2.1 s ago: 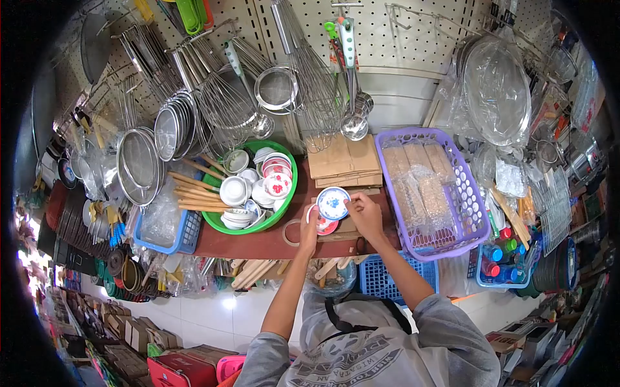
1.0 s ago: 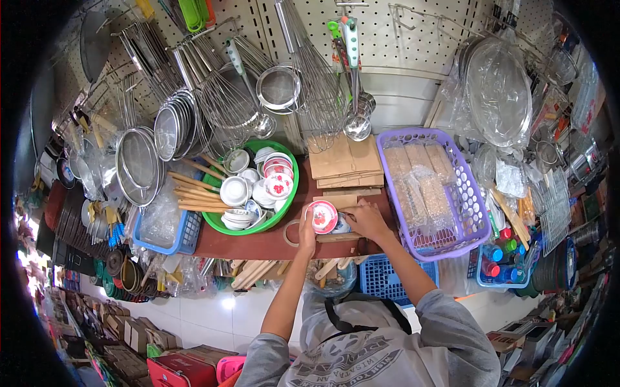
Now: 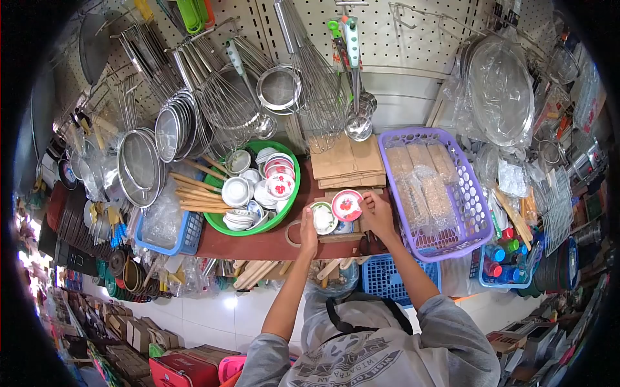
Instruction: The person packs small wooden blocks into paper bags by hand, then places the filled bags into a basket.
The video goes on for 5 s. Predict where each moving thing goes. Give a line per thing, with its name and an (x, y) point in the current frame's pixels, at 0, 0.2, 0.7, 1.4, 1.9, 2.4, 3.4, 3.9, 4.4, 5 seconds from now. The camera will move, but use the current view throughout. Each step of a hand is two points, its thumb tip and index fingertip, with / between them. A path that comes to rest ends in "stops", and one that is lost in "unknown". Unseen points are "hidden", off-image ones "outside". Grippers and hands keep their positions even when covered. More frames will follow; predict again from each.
red floral small dish: (347, 205) (350, 208) (346, 225) (342, 231) hidden hidden hidden hidden hidden hidden
green-rimmed small dish: (323, 218) (322, 217) (328, 219) (338, 215) (338, 225) (337, 224) (337, 224) (337, 224) (337, 224) hidden
left hand: (305, 208)/(316, 205) (302, 209)/(313, 205) (309, 208)/(320, 206) (336, 225)/(328, 207) (335, 235)/(325, 210) (336, 236)/(324, 212) (336, 236)/(314, 215) (329, 237)/(314, 216) (326, 229)/(308, 216) (334, 225)/(322, 216)
right hand: (360, 202)/(362, 199) (363, 205)/(365, 203) (349, 217)/(351, 212) (349, 209)/(353, 208) (345, 220)/(350, 217) (368, 209)/(363, 201) (351, 223)/(356, 204) (352, 222)/(356, 203) (357, 214)/(355, 211) (349, 226)/(357, 214)

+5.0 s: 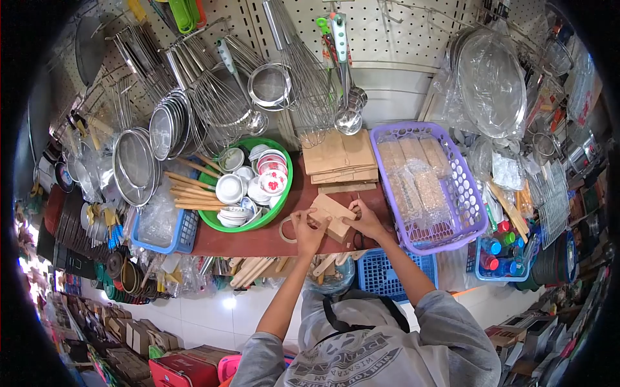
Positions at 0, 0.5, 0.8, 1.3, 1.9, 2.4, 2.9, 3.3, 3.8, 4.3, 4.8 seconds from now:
roll of clear tape: (291, 229) (291, 229) (291, 229) (291, 229) (294, 229) (293, 229) (293, 242) (284, 240) (289, 216) (276, 206) (272, 210)
left hand: (327, 219)/(315, 211) (331, 220)/(319, 200) (335, 217)/(326, 196) (334, 216)/(327, 194) (299, 227)/(302, 222) (290, 252)/(287, 237) (289, 253)/(288, 244) (288, 244)/(282, 230) (290, 225)/(280, 203) (263, 203)/(272, 193) (250, 199)/(268, 190)
right hand: (342, 220)/(350, 208) (336, 227)/(345, 211) (336, 223)/(349, 204) (336, 221)/(348, 198) (325, 226)/(322, 218) (297, 247)/(294, 232) (294, 252)/(297, 246) (293, 244)/(290, 245) (296, 225)/(297, 232) (279, 216)/(282, 221) (271, 215)/(273, 225)

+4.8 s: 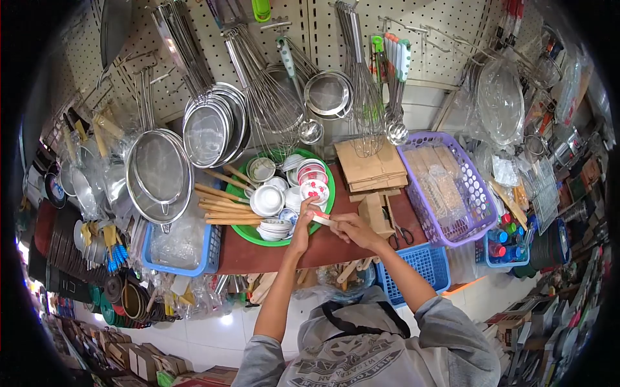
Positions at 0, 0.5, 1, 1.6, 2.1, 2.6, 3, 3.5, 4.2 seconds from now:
roll of clear tape: (323, 219) (315, 216) (313, 214) (316, 215) (312, 215) (314, 214) (315, 215) (304, 216) (298, 216)
left hand: (307, 209)/(319, 199) (303, 210)/(315, 196) (300, 206)/(314, 196) (300, 206)/(313, 195) (295, 205)/(312, 195) (298, 206)/(313, 196) (300, 205)/(310, 194) (288, 207)/(301, 197) (280, 209)/(296, 199)
right hand: (335, 223)/(335, 233) (330, 226)/(332, 233) (327, 220)/(330, 229) (327, 218)/(330, 226) (324, 219)/(329, 227) (327, 222)/(329, 230) (326, 221)/(327, 229) (318, 220)/(321, 230) (310, 219)/(313, 228)

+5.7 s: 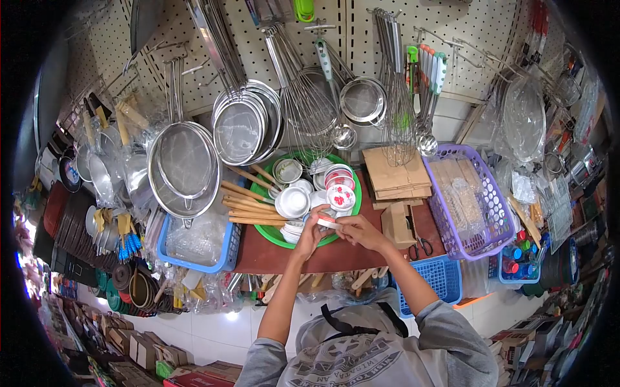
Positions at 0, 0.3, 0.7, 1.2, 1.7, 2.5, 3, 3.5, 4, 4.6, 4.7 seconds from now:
roll of clear tape: (327, 223) (329, 224) (327, 224) (327, 225) (329, 230) (333, 227) (334, 228) (333, 230) (331, 231) (332, 237) (332, 239)
left hand: (312, 213)/(329, 206) (313, 213)/(331, 207) (310, 214)/(330, 208) (314, 217)/(329, 207) (316, 222)/(327, 208) (330, 224)/(329, 206) (328, 223)/(332, 210) (321, 219)/(328, 215) (318, 216)/(328, 221) (322, 217)/(335, 226) (322, 216)/(338, 223)
right hand: (340, 228)/(341, 237) (341, 229)/(344, 239) (341, 232)/(343, 241) (339, 233)/(345, 243) (338, 237)/(342, 248) (344, 236)/(350, 245) (346, 236)/(348, 246) (344, 238)/(340, 246) (340, 239)/(339, 248) (337, 240)/(339, 228) (337, 242)/(337, 229)

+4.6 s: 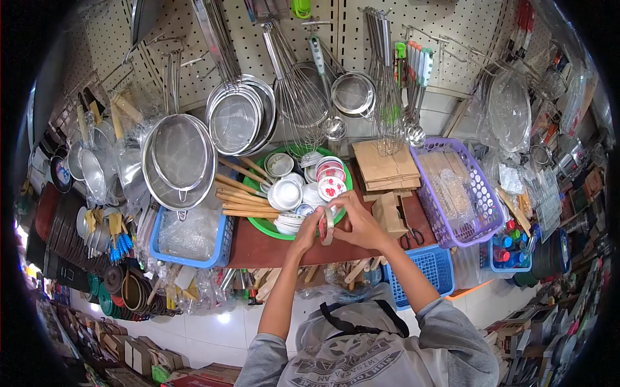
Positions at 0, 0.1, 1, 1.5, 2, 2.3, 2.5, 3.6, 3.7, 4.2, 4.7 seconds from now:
right hand: (332, 226)/(333, 214) (332, 228)/(331, 215) (336, 223)/(337, 231) (332, 224)/(325, 231) (332, 223)/(316, 221) (331, 222)/(320, 226) (331, 221)/(322, 230) (334, 226)/(324, 230) (332, 228)/(324, 231) (342, 227)/(341, 222) (343, 225)/(347, 223)

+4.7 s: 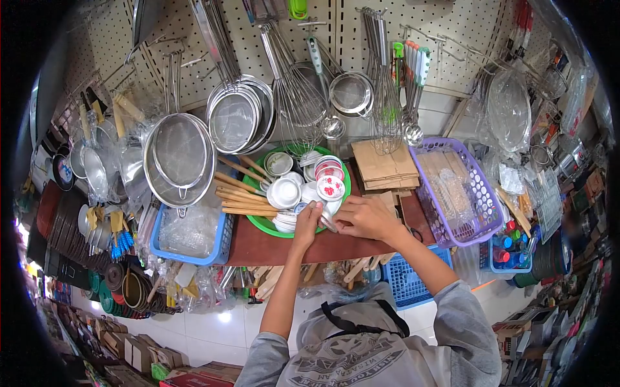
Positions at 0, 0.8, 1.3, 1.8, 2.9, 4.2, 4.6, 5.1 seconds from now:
roll of clear tape: (327, 221) (366, 210) (396, 217) (395, 214) (379, 218) (377, 209) stops
left hand: (318, 202)/(321, 216) (361, 230)/(345, 207) (386, 234)/(373, 200) (382, 229)/(374, 201) (381, 228)/(376, 217) (377, 225)/(375, 202) (378, 226)/(377, 204) (376, 226)/(382, 201)
right hand: (339, 222)/(344, 221) (384, 217)/(388, 208) (409, 220)/(413, 214) (407, 215)/(407, 214) (392, 217)/(390, 219) (393, 208)/(390, 216) (390, 214)/(387, 217) (391, 216)/(388, 220)

